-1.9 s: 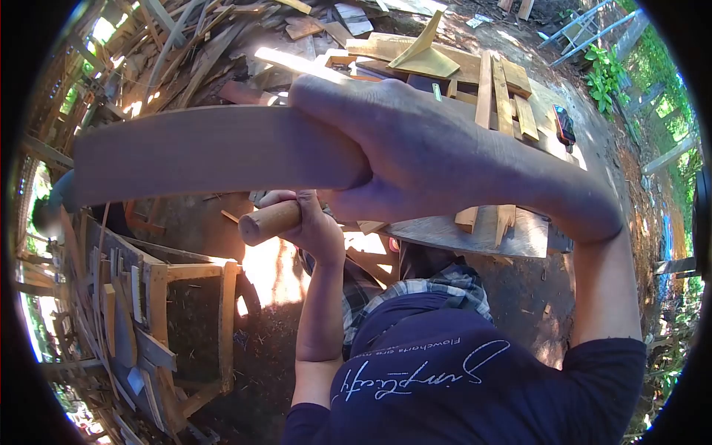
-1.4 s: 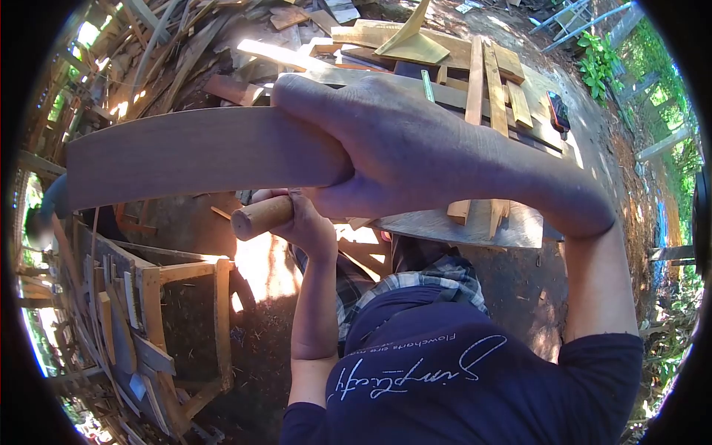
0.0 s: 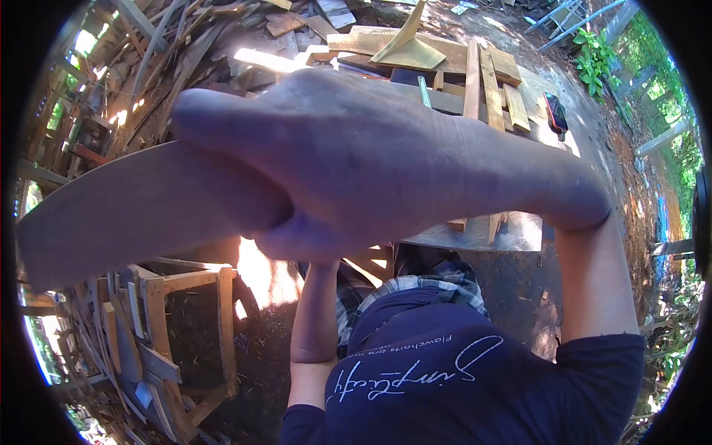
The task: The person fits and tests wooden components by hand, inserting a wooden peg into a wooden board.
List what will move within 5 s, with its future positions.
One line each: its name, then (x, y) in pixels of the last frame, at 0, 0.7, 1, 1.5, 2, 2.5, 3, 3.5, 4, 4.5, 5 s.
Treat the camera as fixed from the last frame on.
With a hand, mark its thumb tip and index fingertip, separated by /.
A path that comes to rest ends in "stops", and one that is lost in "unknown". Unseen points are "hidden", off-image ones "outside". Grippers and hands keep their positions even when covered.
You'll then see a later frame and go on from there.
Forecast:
long flat wooden plank: (222, 195) (262, 186) (304, 177) (204, 239) (305, 199) (253, 238) (318, 256) (320, 208) (373, 151) (390, 142) (398, 143)
chisel with round wooden handle: hidden (278, 225) (279, 220) (274, 226) (269, 232) (279, 237) (289, 244) (300, 250) (294, 228) (297, 218) (298, 219)
left hand: (313, 199)/(294, 197) (310, 194)/(293, 193) (300, 189)/(280, 186) (296, 196)/(279, 193) (294, 194)/(277, 190) (310, 200)/(292, 197) (316, 205)/(295, 202) (321, 207)/(303, 215) (314, 189)/(298, 204) (321, 182)/(303, 197) (326, 182)/(309, 198)
right hand: (263, 215)/(230, 154) (317, 195)/(281, 147) (333, 188)/(300, 152) (291, 214)/(241, 165) (325, 211)/(289, 176) (301, 232)/(260, 192) (335, 253)/(295, 217) (362, 219)/(345, 182) (419, 189)/(406, 138) (431, 188)/(424, 145) (435, 194)/(432, 154)

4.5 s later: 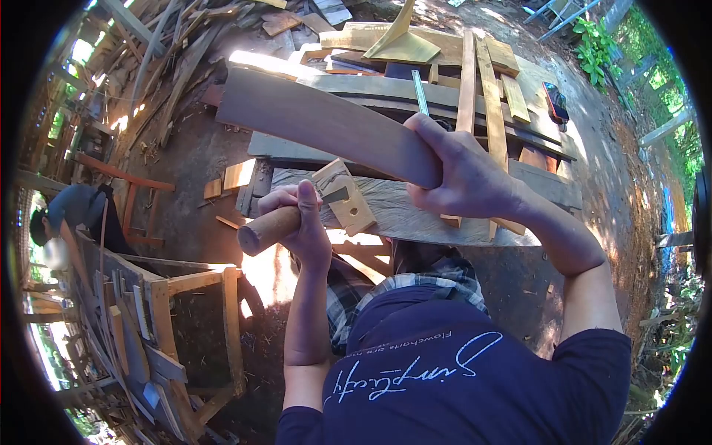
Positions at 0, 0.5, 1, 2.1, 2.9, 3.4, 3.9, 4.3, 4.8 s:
long flat wooden plank: (373, 140) (382, 141) (381, 148) (325, 213) (319, 221) (299, 243) (372, 153) (368, 150) (346, 211)
chisel with round wooden handle: (285, 220) (285, 221) (290, 223) hidden hidden hidden (293, 247) (298, 239) hidden
left hand: (307, 184)/(290, 199) (312, 183)/(295, 199) (311, 186)/(296, 200) (327, 178)/(299, 172) (333, 184)/(310, 180) (331, 198)/(313, 201) (308, 211)/(293, 227) (310, 201)/(295, 220) (317, 187)/(290, 186)
right hand: (417, 185)/(408, 142) (422, 191)/(417, 150) (419, 197)/(414, 152) (362, 209)/(336, 161) (356, 213)/(331, 172) (367, 222)/(343, 189) (423, 190)/(413, 134) (417, 187)/(401, 130) (367, 210)/(348, 168)

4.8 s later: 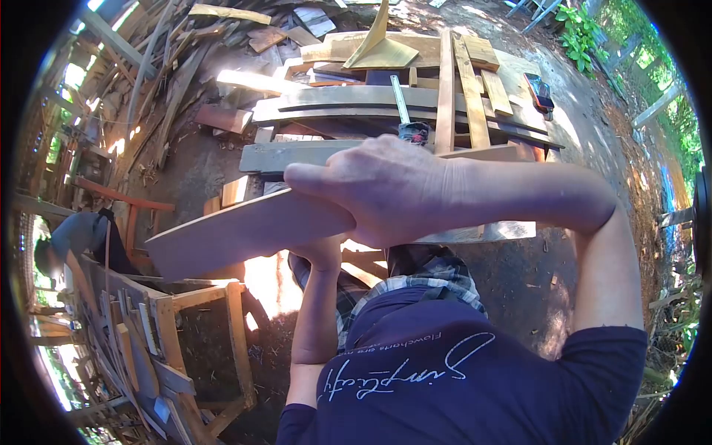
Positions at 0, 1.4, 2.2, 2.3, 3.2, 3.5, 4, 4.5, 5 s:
long flat wooden plank: (311, 216) (341, 193) (307, 170) (272, 158) (320, 166) (345, 117) (345, 130) (306, 148) (291, 260)
chisel with round wooden handle: hidden hidden (274, 221) (274, 220) (285, 206) (287, 226) (297, 230) (291, 236) (289, 250)
left hand: (299, 197)/(275, 198) (324, 183)/(291, 180) (315, 188)/(284, 186) (317, 185)/(287, 185) (307, 176)/(286, 175) (304, 199)/(295, 207) (314, 204)/(311, 212) (316, 209)/(306, 216) (317, 206)/(305, 211)
right hand: (333, 213)/(308, 176) (354, 185)/(329, 153) (336, 167)/(304, 120) (333, 163)/(295, 115) (340, 185)/(320, 142) (368, 156)/(359, 112) (373, 170)/(364, 125) (351, 177)/(329, 133) (313, 231)/(281, 204)

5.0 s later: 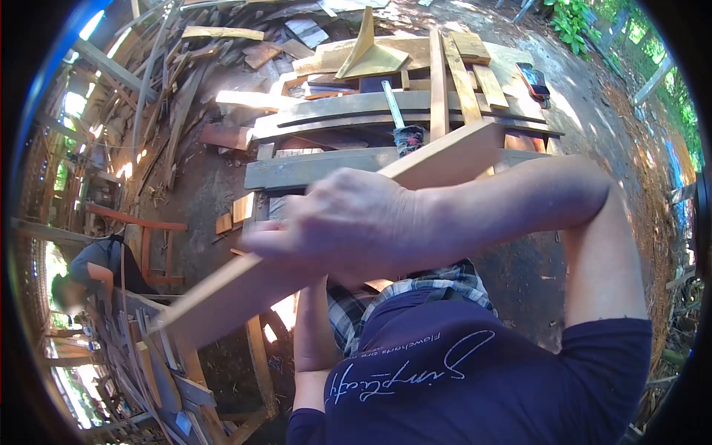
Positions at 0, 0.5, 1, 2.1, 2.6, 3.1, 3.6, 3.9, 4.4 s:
long flat wooden plank: (284, 273) (274, 248) (308, 280) (485, 145) (479, 150) stops
chisel with round wooden handle: (291, 263) (291, 272) hidden (345, 252) (296, 265) (298, 269) (303, 271) (313, 276) (319, 280)
left hand: (314, 219)/(304, 224) (329, 229)/(318, 231) (336, 238)/(325, 239) (361, 218)/(345, 227) (304, 235)/(301, 244) (301, 246)/(298, 255) (305, 248)/(300, 256) (313, 257)/(308, 261) (316, 261)/(311, 262)
right hand: (304, 245)/(271, 223) (301, 245)/(277, 218) (349, 269)/(322, 240) (468, 141)/(489, 119) (348, 286)/(322, 276) outside outside outside outside

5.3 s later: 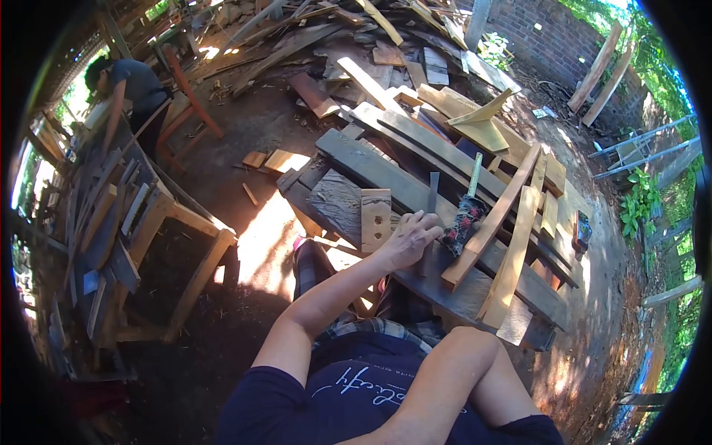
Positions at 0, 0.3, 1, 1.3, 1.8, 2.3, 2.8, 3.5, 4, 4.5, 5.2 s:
left hand: (425, 240)/(437, 234) (381, 243)/(382, 224) (338, 214)/(331, 188) (340, 215)/(334, 190) (313, 265)/(299, 253) (236, 335)/(235, 336) (230, 362)/(233, 361) (237, 416)/(245, 405) outside outside unknown
right hand: outside outside outside (167, 418)/(142, 388) (53, 356)/(70, 373) unknown

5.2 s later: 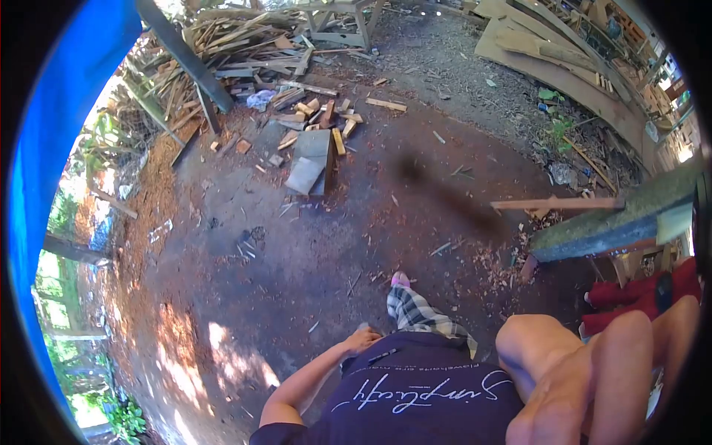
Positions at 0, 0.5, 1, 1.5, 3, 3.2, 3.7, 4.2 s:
left hand: (381, 342)/(382, 342) (393, 176)/(391, 185) (427, 85)/(425, 90) (424, 49)/(418, 53) (396, 13)/(398, 18) (390, 9)/(392, 14) (380, 3)/(382, 6) outside

